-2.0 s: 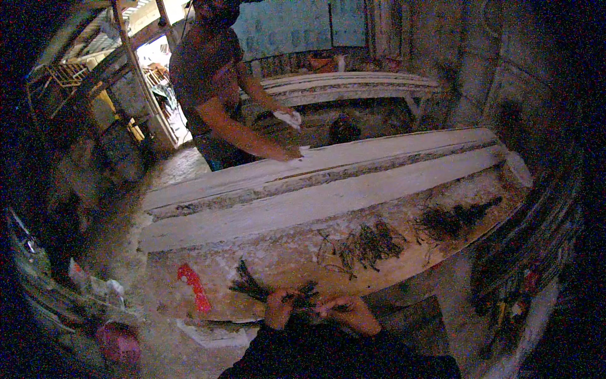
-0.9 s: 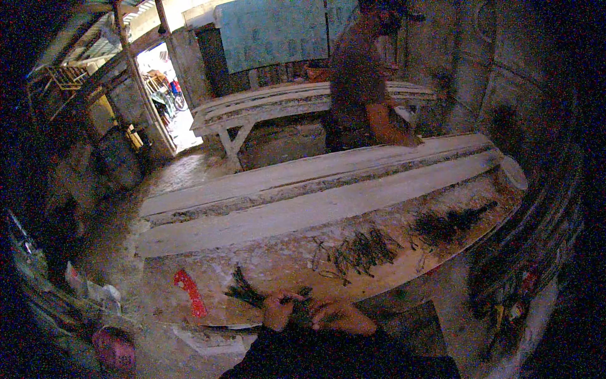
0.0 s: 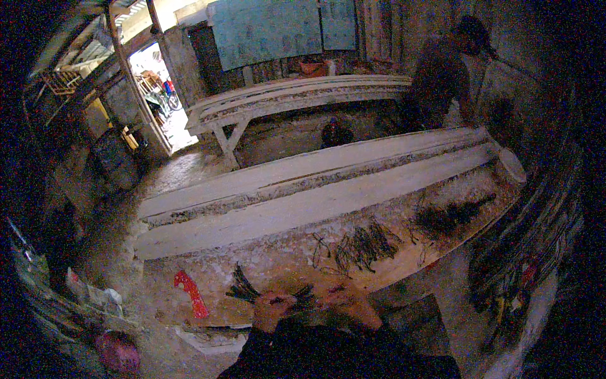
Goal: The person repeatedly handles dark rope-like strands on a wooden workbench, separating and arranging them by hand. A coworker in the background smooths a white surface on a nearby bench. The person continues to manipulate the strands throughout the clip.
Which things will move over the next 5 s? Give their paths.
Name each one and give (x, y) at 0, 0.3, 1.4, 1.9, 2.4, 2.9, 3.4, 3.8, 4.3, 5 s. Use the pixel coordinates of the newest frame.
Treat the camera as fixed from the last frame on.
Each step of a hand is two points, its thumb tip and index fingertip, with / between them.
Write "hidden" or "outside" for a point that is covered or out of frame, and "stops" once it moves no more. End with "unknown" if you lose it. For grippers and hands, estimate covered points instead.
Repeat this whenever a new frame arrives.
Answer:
thin dark knotted strand: (305, 299) (296, 309) (312, 305) (317, 306) (339, 297) (325, 291) (301, 300) (302, 294) (335, 272) (319, 249)
long dark fiber strip: hidden hidden hidden hidden hidden hidden hidden hidden (269, 297) (269, 272)
left hand: (294, 300)/(291, 299) (286, 299)/(289, 294) (301, 299)/(300, 298) (306, 307)/(310, 300) (338, 323)/(338, 323) (305, 299)/(305, 299) (284, 288)/(284, 287) (272, 292)/(270, 289) (273, 308)/(271, 304) (280, 284)/(275, 286)
right hand: (329, 306)/(325, 302) (311, 333)/(303, 329) (330, 315)/(328, 312) (328, 318)/(328, 312) (340, 290)/(341, 281) (341, 291)/(345, 290) (317, 310)/(316, 306) (329, 292)/(328, 290) (342, 281)/(343, 276) (302, 293)/(299, 288)

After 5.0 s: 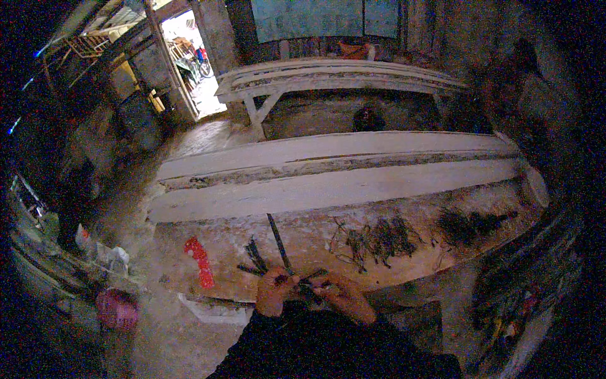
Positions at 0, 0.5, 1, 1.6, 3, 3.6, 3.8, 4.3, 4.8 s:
long dark fiber strip: (288, 265) (303, 271) (307, 274) (298, 278) (291, 291) (291, 295) (291, 290) (303, 281) (303, 282)
left hand: (297, 279)/(291, 280) (308, 285)/(308, 286) (308, 289)/(306, 289) (309, 292)/(307, 289) (310, 303)/(307, 298) (309, 305)/(307, 300) (311, 302)/(308, 295) (313, 297)/(311, 292) (317, 295)/(315, 289)

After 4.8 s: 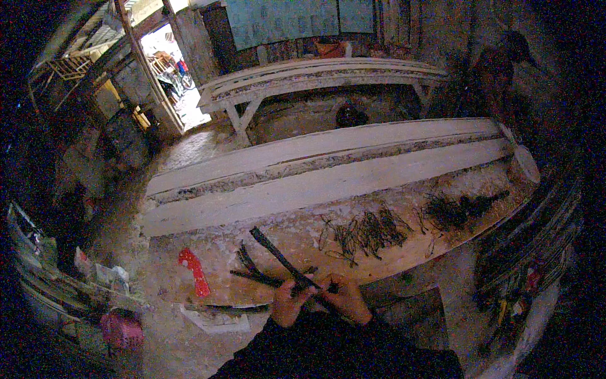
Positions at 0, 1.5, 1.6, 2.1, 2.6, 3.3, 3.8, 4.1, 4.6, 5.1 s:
long dark fiber strip: (297, 276) (302, 271) (302, 271) (297, 271) (296, 277) (268, 264) (274, 265) (271, 275) (144, 262) (230, 270)
thin dark fiber strand: hidden hidden hidden hidden hidden hidden hidden hidden (317, 273) (312, 261)
left hand: (312, 288)/(310, 282) (306, 283)/(301, 281) (310, 287)/(307, 283) (303, 288)/(301, 286) (290, 283)/(294, 287) (271, 280)/(271, 276) (275, 284)/(276, 276) (259, 285)/(262, 277) (152, 270)/(150, 259) (231, 282)/(235, 280)
right hand: (318, 293)/(320, 288) (316, 286)/(319, 287) (317, 284)/(318, 287) (311, 292)/(312, 290) (310, 295)/(310, 293) (278, 282)/(280, 275) (276, 283)/(277, 275) (284, 282)/(286, 278) (327, 273)/(336, 273) (316, 274)/(325, 271)

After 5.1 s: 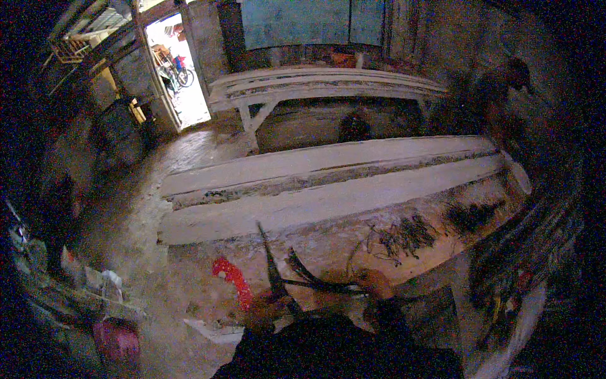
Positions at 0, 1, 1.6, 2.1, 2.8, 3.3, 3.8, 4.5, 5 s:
long dark fiber strip: (277, 284) (309, 284) (246, 290) (167, 287) (304, 299) (311, 292) (255, 292) (214, 285) (288, 310)
left hand: (282, 298)/(283, 295) (311, 303)/(307, 296) (239, 302)/(234, 289) (182, 294)/(184, 291) (301, 307)/(301, 305) (308, 307)/(302, 298) (238, 303)/(242, 292) (215, 302)/(212, 293) (279, 318)/(282, 307)
right hand: (353, 281)/(359, 277) (319, 303)/(323, 298) (334, 298)/(338, 295) (354, 287)/(356, 287) (309, 309)/(310, 307) (313, 310)/(317, 308) (335, 299)/(339, 295) (350, 288)/(353, 286) (319, 308)/(318, 295)

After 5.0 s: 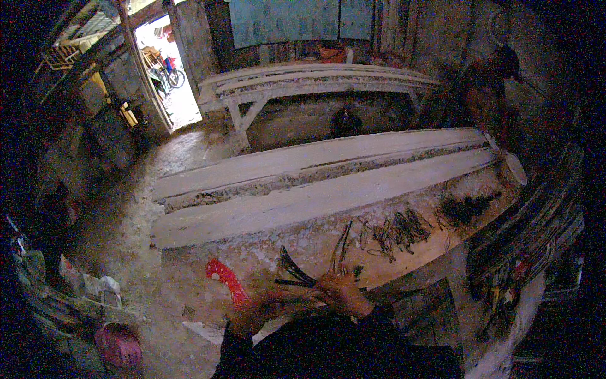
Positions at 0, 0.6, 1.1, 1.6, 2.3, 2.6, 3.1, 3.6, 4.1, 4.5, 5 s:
long dark fiber strip: (289, 298) (298, 287) (342, 309) (400, 310) (396, 279) (392, 274) (401, 275) (406, 282) (387, 289) (387, 294) (388, 301)
left hand: (281, 307)/(283, 297) (276, 301)/(279, 291) (322, 313)/(325, 306) (362, 334)/(360, 328) (389, 300)/(382, 298) (387, 297)/(385, 290) (396, 299)/(393, 291) (406, 306)/(401, 303) (388, 301)/(387, 302) (387, 296)/(386, 294) (404, 306)/(400, 306)
right hand: (319, 295)/(317, 283) (345, 294)/(335, 287) (365, 303)/(359, 304) (439, 290)/(433, 290) (412, 293)/(411, 292) (402, 291)/(402, 291) (405, 293)/(406, 292) (410, 300)/(412, 297) (405, 302)/(405, 301) (403, 302)/(403, 299) (411, 305)/(410, 301)

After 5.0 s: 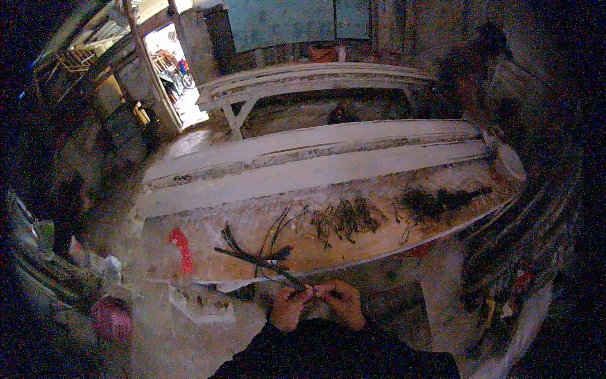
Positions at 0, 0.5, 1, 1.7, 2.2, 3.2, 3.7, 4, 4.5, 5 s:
long dark fiber strip: (294, 282) (290, 285) (297, 252) (296, 290) (287, 304) (284, 277) (305, 295) (305, 296) (297, 290) (294, 279)
left hand: (311, 292)/(310, 292) (309, 299)/(303, 293) (303, 275)/(295, 268) (303, 293)/(295, 282) (291, 305)/(283, 296) (288, 280)/(269, 258) (307, 299)/(302, 296) (307, 296)/(302, 292) (301, 292)/(295, 284) (291, 277)/(293, 272)
right hand: (321, 294)/(320, 289) (312, 301)/(311, 303) (305, 276)/(306, 277) (312, 307)/(305, 296) (303, 311)/(296, 304) (299, 284)/(296, 276) (317, 300)/(314, 289) (315, 298)/(316, 290) (307, 292)/(306, 291) (301, 279)/(301, 281)

